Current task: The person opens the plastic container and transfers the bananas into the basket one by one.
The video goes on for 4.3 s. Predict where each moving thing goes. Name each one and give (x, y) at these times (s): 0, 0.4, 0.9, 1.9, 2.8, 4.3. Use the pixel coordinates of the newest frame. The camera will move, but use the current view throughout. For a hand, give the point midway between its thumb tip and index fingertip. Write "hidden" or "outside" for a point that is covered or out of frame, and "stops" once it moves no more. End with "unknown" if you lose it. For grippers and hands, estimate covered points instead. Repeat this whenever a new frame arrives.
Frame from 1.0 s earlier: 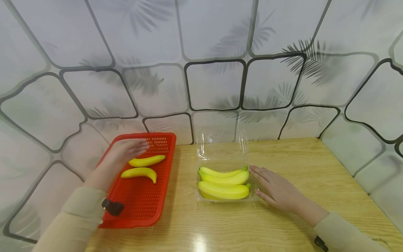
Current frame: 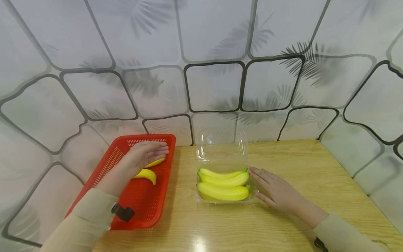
left hand: (163, 143) (170, 146) (180, 152) (194, 163) (198, 172) (204, 186)

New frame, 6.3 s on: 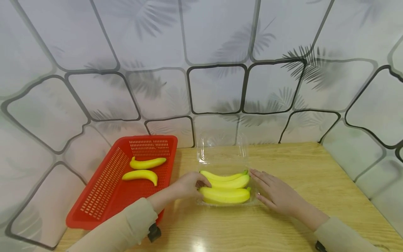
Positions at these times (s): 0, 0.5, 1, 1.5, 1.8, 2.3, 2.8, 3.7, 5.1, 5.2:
yellow banana: (225, 195) (225, 195) (224, 194) (224, 193) (223, 193) (222, 191) (221, 189) (218, 187) (213, 177) (213, 177)
left hand: (206, 193) (207, 191) (207, 190) (207, 188) (206, 187) (207, 184) (206, 181) (202, 178) (196, 168) (196, 168)

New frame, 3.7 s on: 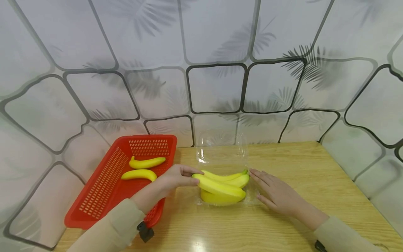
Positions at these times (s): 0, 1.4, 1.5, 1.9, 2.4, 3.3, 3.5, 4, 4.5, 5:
yellow banana: (218, 187) (212, 177) (212, 177) (210, 170) (211, 184) (208, 168) (205, 162) (185, 145) (160, 141) (151, 151)
left hand: (202, 178) (196, 168) (195, 168) (191, 163) (194, 173) (185, 161) (181, 157) (164, 147) (146, 143) (139, 150)

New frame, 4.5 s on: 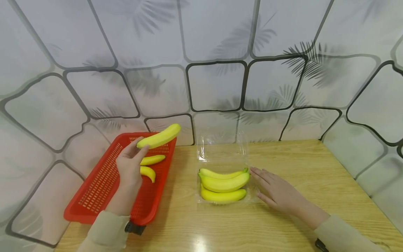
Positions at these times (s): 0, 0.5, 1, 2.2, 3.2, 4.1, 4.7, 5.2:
yellow banana: (160, 139) (151, 149) (153, 162) (161, 168) stops
left hand: (146, 141) (140, 148) (144, 161) (145, 154) (181, 146) (203, 154) (215, 163) (226, 169)

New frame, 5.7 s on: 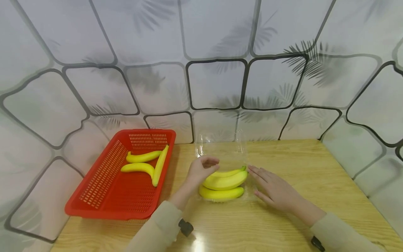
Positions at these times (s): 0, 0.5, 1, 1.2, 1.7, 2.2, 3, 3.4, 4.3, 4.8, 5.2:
yellow banana with green stem: (222, 183) (222, 183) (222, 183) (222, 183) (222, 183) (223, 183) (223, 178) (220, 171) (217, 153) (206, 149) (188, 143)
left hand: (219, 163) (208, 164) (203, 168) (202, 171) (204, 176) (208, 181) (210, 179) (207, 174) (202, 165) (191, 161) (173, 156)

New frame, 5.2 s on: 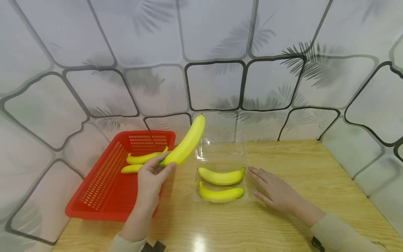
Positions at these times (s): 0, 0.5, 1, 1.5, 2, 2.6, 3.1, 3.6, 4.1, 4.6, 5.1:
yellow banana with green stem: (188, 144) (163, 147) (152, 158) (148, 169) (149, 174) (150, 177) (151, 176) (136, 183) stops
left hand: (173, 157) (151, 159) (141, 168) (136, 177) (137, 181) (137, 182) (133, 176) (137, 173) (151, 168) (168, 168) (183, 171)

